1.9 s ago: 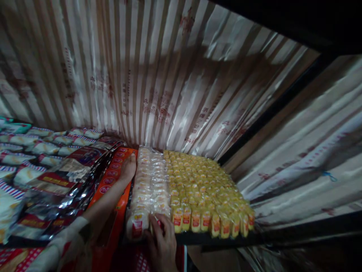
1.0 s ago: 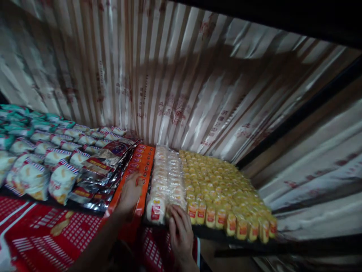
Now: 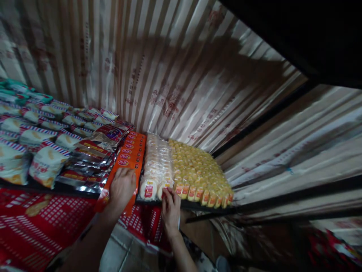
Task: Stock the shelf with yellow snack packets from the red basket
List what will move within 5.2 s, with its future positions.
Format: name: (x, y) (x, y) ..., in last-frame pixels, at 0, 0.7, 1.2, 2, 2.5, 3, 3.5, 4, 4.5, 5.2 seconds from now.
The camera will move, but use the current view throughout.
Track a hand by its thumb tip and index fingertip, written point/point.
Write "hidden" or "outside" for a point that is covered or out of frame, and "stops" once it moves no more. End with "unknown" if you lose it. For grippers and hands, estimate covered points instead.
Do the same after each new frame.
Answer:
long orange snack packet: (126, 168) (125, 167) (127, 168) (125, 167) (126, 167) (127, 167) (125, 166) (123, 165) (119, 171) (115, 181)
left hand: (135, 176)/(136, 174) (142, 180)/(142, 179) (130, 174)/(129, 164) (130, 174)/(131, 165) (129, 175)/(132, 165) (132, 174)/(132, 164) (133, 173)/(131, 163) (126, 179)/(129, 173) (119, 194)/(122, 185) (78, 245)/(96, 230)
right hand: (166, 198)/(163, 190) (162, 185)/(158, 177) (127, 148)/(131, 141) (127, 144)/(129, 139) (126, 144)/(129, 139) (126, 143)/(129, 139) (132, 150)/(129, 145) (130, 183)/(127, 174) (130, 221)/(131, 208) outside

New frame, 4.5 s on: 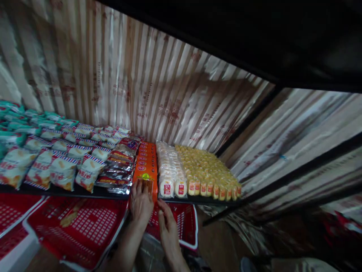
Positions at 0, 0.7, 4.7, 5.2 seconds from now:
long orange snack packet: (145, 172) (144, 180) (145, 170) (145, 169)
left hand: (147, 192)/(146, 186) (126, 230)/(136, 220) unknown
right hand: (160, 210)/(158, 202) (168, 267)/(165, 247) (147, 172)/(149, 165) (142, 171)/(145, 163)

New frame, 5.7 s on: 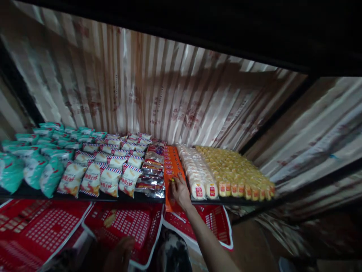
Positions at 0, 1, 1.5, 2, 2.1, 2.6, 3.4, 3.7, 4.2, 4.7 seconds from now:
long orange snack packet: (174, 174) (170, 185) stops
teal snack packet: (52, 176) (52, 176) (52, 176) (52, 176) (52, 176) (52, 176) (52, 176) (52, 176) (62, 167) (63, 168)
right hand: (174, 183)/(172, 178) outside outside unknown

